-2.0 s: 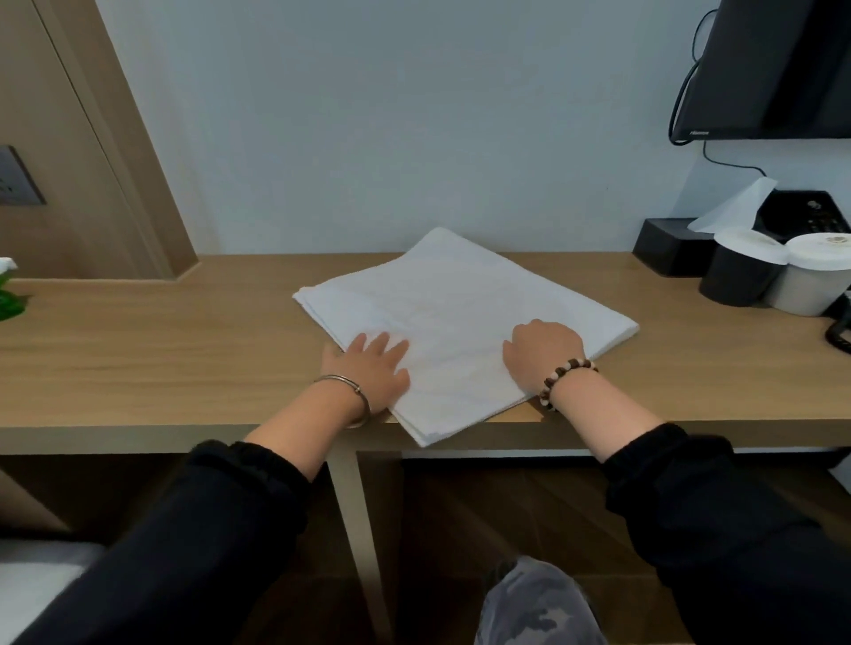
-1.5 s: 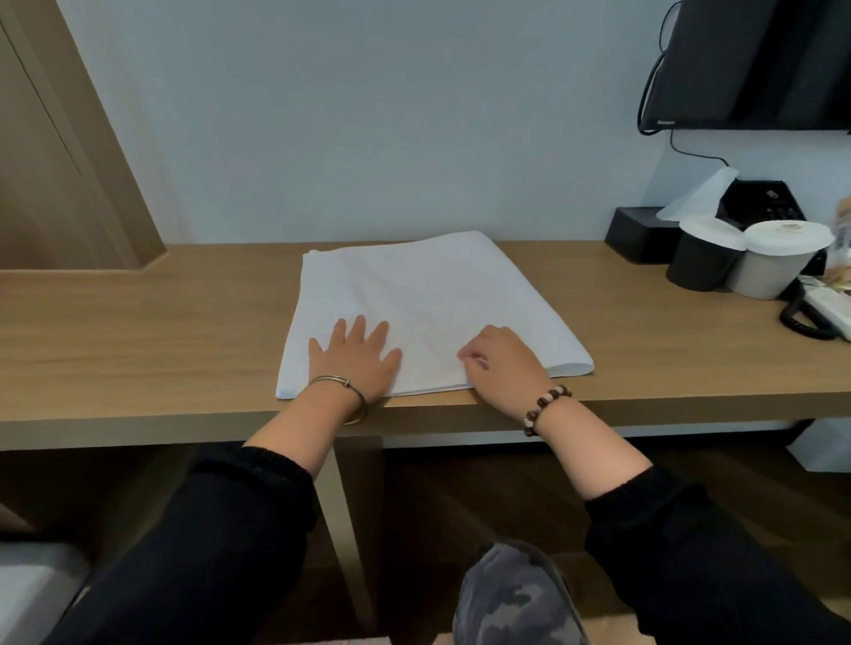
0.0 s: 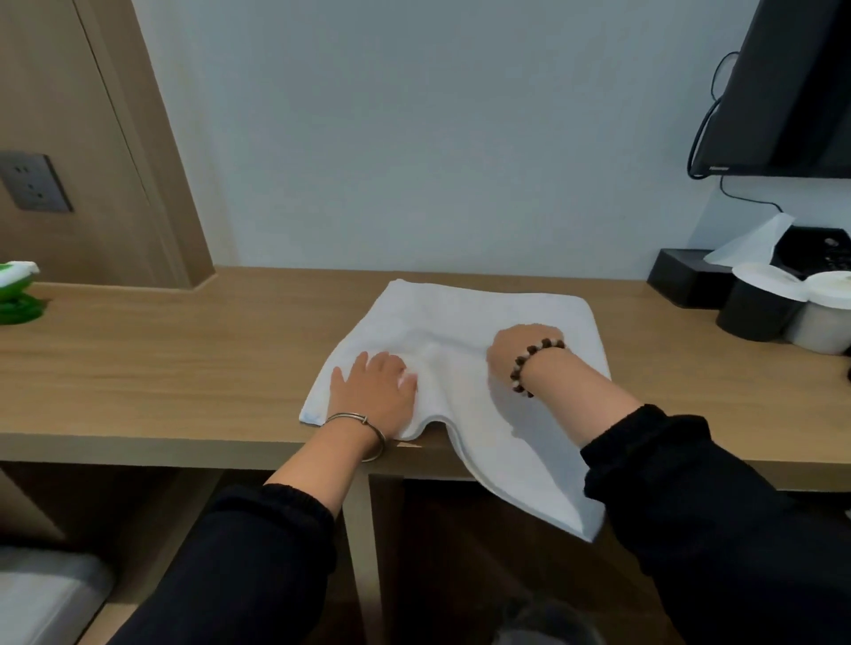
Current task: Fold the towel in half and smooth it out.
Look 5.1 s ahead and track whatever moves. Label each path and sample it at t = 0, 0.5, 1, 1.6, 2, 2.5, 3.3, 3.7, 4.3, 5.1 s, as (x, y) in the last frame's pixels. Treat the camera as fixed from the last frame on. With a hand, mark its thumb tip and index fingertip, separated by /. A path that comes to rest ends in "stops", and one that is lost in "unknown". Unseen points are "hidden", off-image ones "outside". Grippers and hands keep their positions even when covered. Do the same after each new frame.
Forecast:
white towel: (472, 372) (471, 368) (469, 364) (464, 354) (466, 355) (464, 358) (472, 351) (472, 351) (478, 349) (419, 348)
left hand: (407, 370)/(401, 360) (397, 383)/(403, 352) (386, 335)/(381, 311) (415, 370)/(406, 340) (415, 370)/(406, 339) (416, 369)/(405, 339) (414, 368)/(405, 340) (401, 364)/(397, 360) (412, 369)/(420, 342) (436, 385)/(438, 356)
right hand: (506, 346)/(508, 359) (507, 344)/(511, 325) (487, 353)/(511, 371) (492, 328)/(498, 312) (427, 334)/(422, 317) (425, 320)/(421, 305) (452, 387)/(456, 358) (580, 387)/(584, 362) (555, 366)/(561, 394) (549, 358)/(546, 345)

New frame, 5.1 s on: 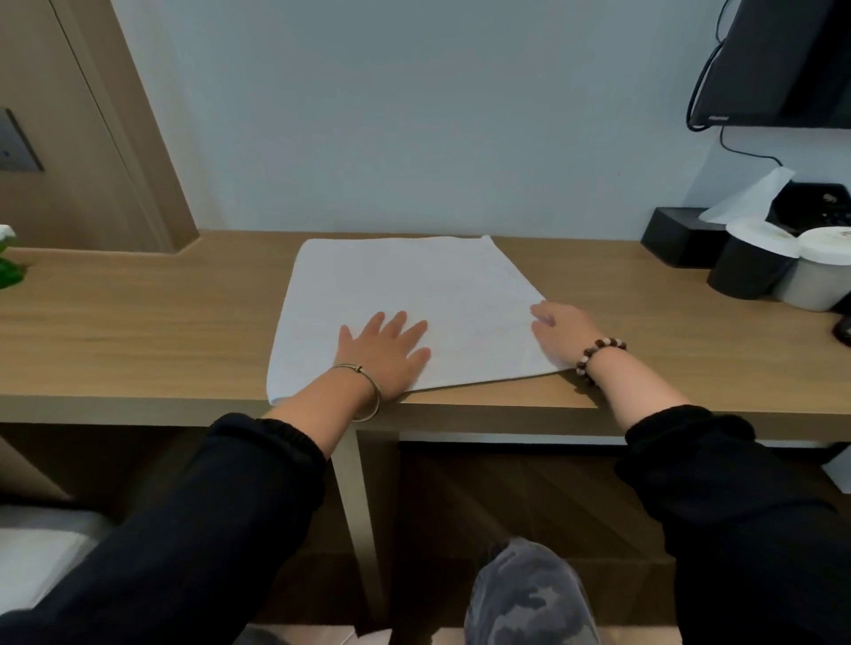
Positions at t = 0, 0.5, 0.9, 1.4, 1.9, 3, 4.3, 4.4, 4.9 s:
white towel: (406, 309) (419, 297) (420, 294) (425, 297) stops
left hand: (423, 344)/(425, 316) (482, 352)/(483, 337) (538, 353)/(529, 353) (560, 349)/(545, 353) (533, 355)/(528, 356) (448, 379)/(442, 382) (376, 374)/(366, 382) (367, 375)/(355, 381) (289, 361)/(287, 368)
right hand: (536, 317)/(534, 304) (545, 359)/(539, 361) (554, 368)/(545, 363) (549, 367)/(547, 363) (543, 373)/(537, 360) (566, 363)/(551, 361) (559, 362)/(550, 366) (560, 363)/(548, 364) (573, 356)/(560, 360)

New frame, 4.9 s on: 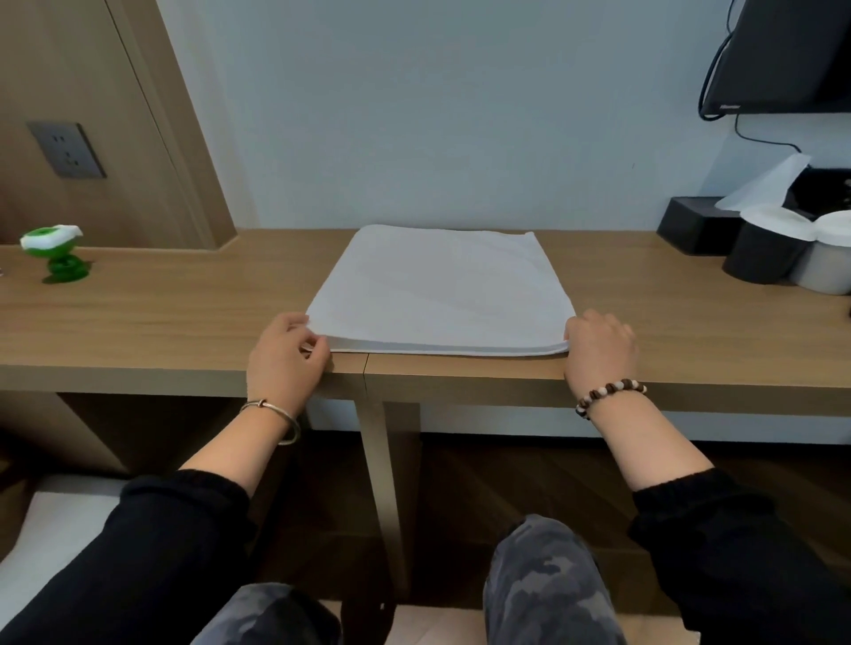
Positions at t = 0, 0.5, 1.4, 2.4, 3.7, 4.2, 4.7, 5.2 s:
left hand: (323, 339)/(320, 347) (298, 352)/(307, 346) (436, 354)/(425, 356) (408, 308)/(406, 310) (419, 339)/(405, 342) (407, 321)/(396, 332) (407, 330)/(400, 336) (405, 332)/(403, 336)
right hand: (585, 335)/(573, 339) (592, 336)/(582, 341) (574, 347)/(572, 367) (534, 303)/(513, 305) (497, 339)/(494, 327) (473, 328)/(469, 323) (477, 315)/(474, 325) (488, 334)/(491, 349)

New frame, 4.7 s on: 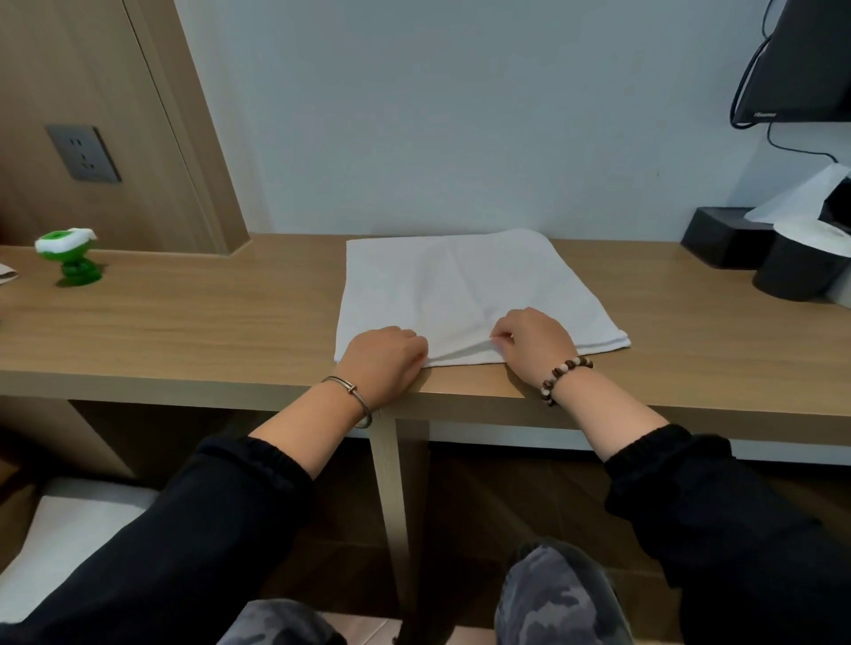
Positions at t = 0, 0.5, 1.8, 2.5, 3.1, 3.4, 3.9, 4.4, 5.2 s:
white towel: (465, 293) (466, 296) (469, 300) (469, 302) (472, 306) (472, 307) (469, 306) (476, 308) (481, 309)
left hand: (422, 344)/(415, 349) (421, 346)/(418, 350) (467, 360)/(463, 368) (534, 361)/(528, 364) (519, 364)/(523, 374) (529, 345)/(533, 354) (499, 326)/(491, 302) (478, 334)/(463, 302) (390, 353)/(395, 344)
right hand: (495, 330)/(492, 339) (506, 350)/(509, 366) (553, 363)/(549, 368) (599, 343)/(588, 348) (603, 366)/(611, 374) (593, 339)/(625, 372) (564, 343)/(556, 318) (520, 322)/(512, 297) (464, 326)/(466, 305)

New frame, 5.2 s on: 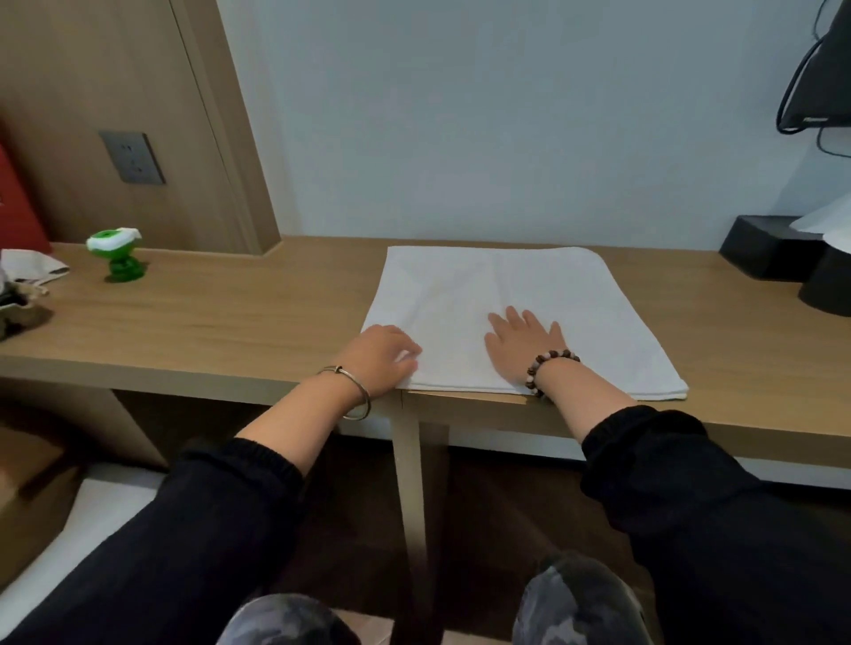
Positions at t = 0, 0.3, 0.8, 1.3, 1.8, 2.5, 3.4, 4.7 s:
white towel: (508, 315) (504, 315) (506, 316) (506, 315) (509, 315) (432, 243) (419, 310) (445, 315)
left hand: (415, 356)/(421, 347) (370, 369)/(377, 354) (361, 349)/(359, 357) (359, 378)/(365, 375) (371, 348)/(363, 349) outside/(236, 53) (208, 97)/(209, 131) (391, 192)/(367, 217)
right hand: (490, 332)/(492, 311) (491, 331)/(491, 311) (492, 332)/(493, 311) (468, 345)/(464, 325) (448, 336)/(463, 348) (550, 139)/(566, 159) (616, 61)/(645, 69) (458, 211)/(455, 226)

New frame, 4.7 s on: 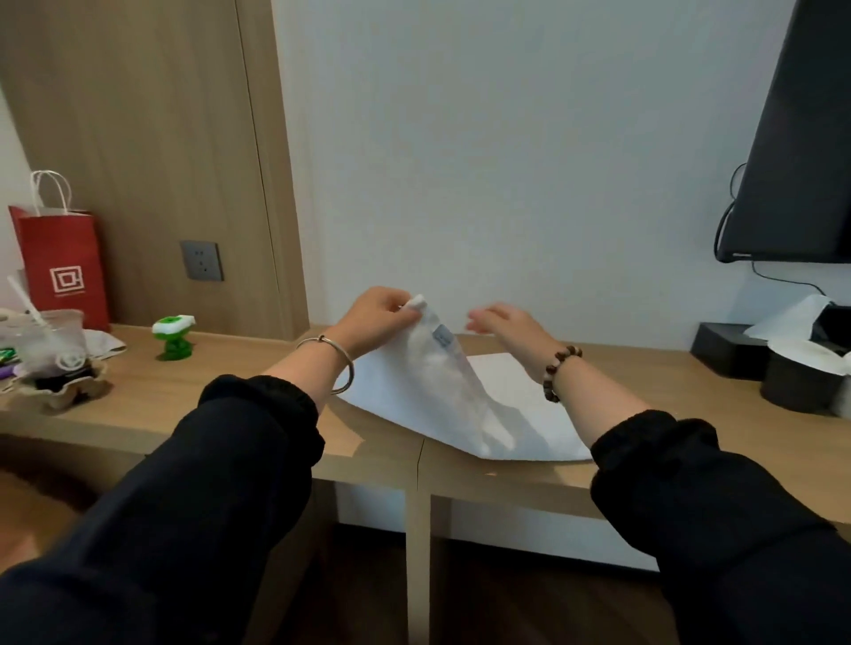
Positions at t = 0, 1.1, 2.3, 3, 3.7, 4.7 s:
white towel: (459, 399) (498, 329) (490, 380) (495, 373) (492, 394) (495, 394)
left hand: (420, 305)/(403, 323) (365, 229)/(389, 247) (409, 352)/(396, 343) (413, 394)/(420, 390) (445, 416)/(435, 416) (495, 402)/(489, 424)
right hand: (469, 319)/(466, 329) (643, 193)/(639, 218) (496, 362)/(506, 354) (535, 432)/(508, 398) (577, 424)/(571, 423) (592, 410)/(580, 417)

